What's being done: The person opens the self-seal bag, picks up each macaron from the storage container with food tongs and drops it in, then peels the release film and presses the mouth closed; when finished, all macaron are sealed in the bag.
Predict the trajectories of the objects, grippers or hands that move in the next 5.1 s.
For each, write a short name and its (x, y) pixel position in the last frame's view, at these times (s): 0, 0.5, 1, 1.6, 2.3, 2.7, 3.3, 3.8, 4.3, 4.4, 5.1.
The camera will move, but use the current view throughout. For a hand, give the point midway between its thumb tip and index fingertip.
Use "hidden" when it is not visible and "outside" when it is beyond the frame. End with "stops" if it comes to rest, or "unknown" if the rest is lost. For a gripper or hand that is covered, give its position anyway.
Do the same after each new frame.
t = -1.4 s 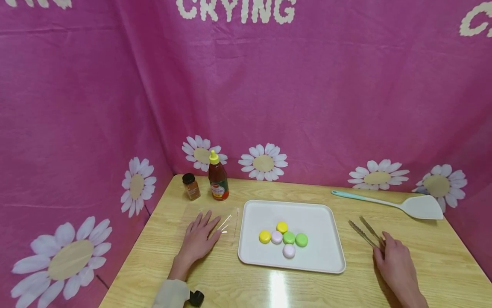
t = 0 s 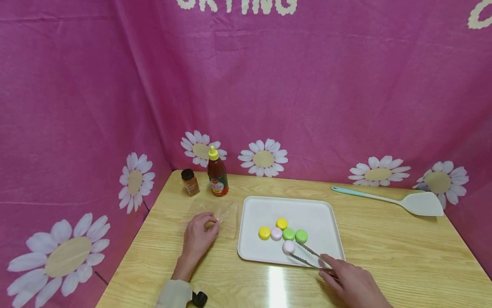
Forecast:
metal food tongs: (314, 260) (311, 260) (310, 260) (307, 256) (273, 230) (254, 234) (248, 231) (245, 230) (245, 232) (243, 233) (229, 229)
pink macaron: (288, 246) (288, 246) (289, 246) (283, 238) (249, 216) (231, 224) (225, 228) (223, 229) (225, 235) (219, 236) hidden
right hand: (319, 263) (316, 263) (316, 267) (312, 254) (279, 230) (263, 236) (259, 234) (252, 229) (254, 231) (251, 231) (231, 228)

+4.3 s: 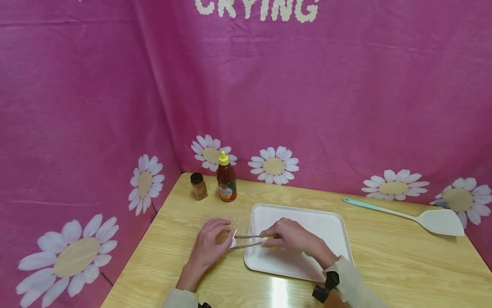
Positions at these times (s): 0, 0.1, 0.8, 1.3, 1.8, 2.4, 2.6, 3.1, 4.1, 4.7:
metal food tongs: (253, 240) (251, 241) (236, 236) (234, 234) (241, 233) (265, 234) (273, 235) (322, 235) (343, 259) (339, 261)
right hand: (262, 240) (259, 239) (238, 235) (236, 236) (248, 231) (273, 234) (283, 235) (326, 237) (345, 260) (343, 262)

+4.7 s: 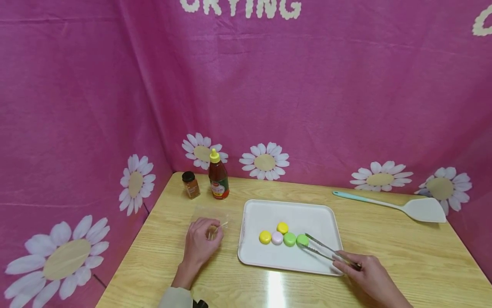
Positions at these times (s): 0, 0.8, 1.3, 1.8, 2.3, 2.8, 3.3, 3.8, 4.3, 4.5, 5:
metal food tongs: (329, 252) (330, 247) (320, 243) (293, 238) (258, 237) (243, 233) (234, 232) (226, 224) (222, 222) (224, 222) (240, 225)
green macaron: (302, 240) (305, 232) (294, 228) (267, 225) (236, 228) (223, 225) (214, 220) (206, 216) (200, 215) stops
right hand: (333, 253) (336, 248) (325, 244) (298, 237) (267, 236) (247, 233) (238, 234) (230, 223) (227, 222) (230, 222) (247, 226)

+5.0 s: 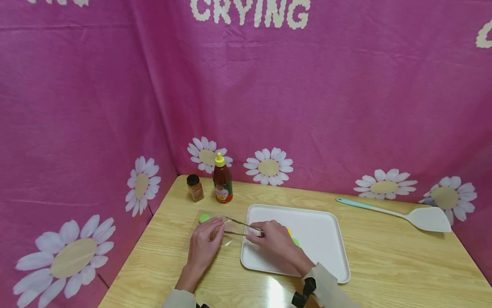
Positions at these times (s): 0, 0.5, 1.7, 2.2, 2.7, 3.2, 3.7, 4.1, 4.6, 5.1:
metal food tongs: (244, 229) (266, 230) (316, 250) (316, 253) (318, 257) (319, 258) (320, 256) (322, 254) (326, 250) (301, 242)
green macaron: (295, 242) (295, 242) (295, 242) (295, 242) (295, 242) (293, 243) (294, 242) (296, 239) (299, 234) (274, 228)
right hand: (250, 230) (272, 232) (320, 250) (320, 253) (322, 256) (323, 257) (325, 255) (326, 254) (329, 249) (306, 241)

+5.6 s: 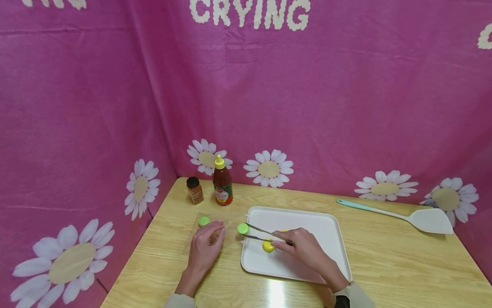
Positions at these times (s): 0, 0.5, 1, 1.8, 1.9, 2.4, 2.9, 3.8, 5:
metal food tongs: (266, 235) (248, 231) (239, 228) (252, 233) (256, 234) (281, 240) (302, 253) (306, 259) (308, 260)
green macaron: (243, 228) (227, 225) (219, 220) stops
right hand: (273, 236) (255, 232) (244, 229) (262, 238) (266, 240) (287, 240) (306, 252) (311, 258) (313, 259)

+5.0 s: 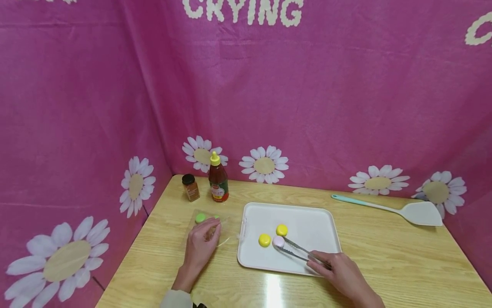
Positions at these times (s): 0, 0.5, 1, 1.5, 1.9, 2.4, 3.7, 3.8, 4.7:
metal food tongs: (303, 254) (304, 250) (290, 238) (262, 235) (253, 236) (244, 237) (242, 234) (243, 233) (263, 227)
pink macaron: (278, 242) (279, 236) (264, 225) (240, 227) (232, 230) (223, 234) hidden hidden (221, 238)
right hand: (308, 253) (309, 249) (295, 238) (270, 237) (262, 237) (254, 238) (250, 236) (252, 234) (270, 232)

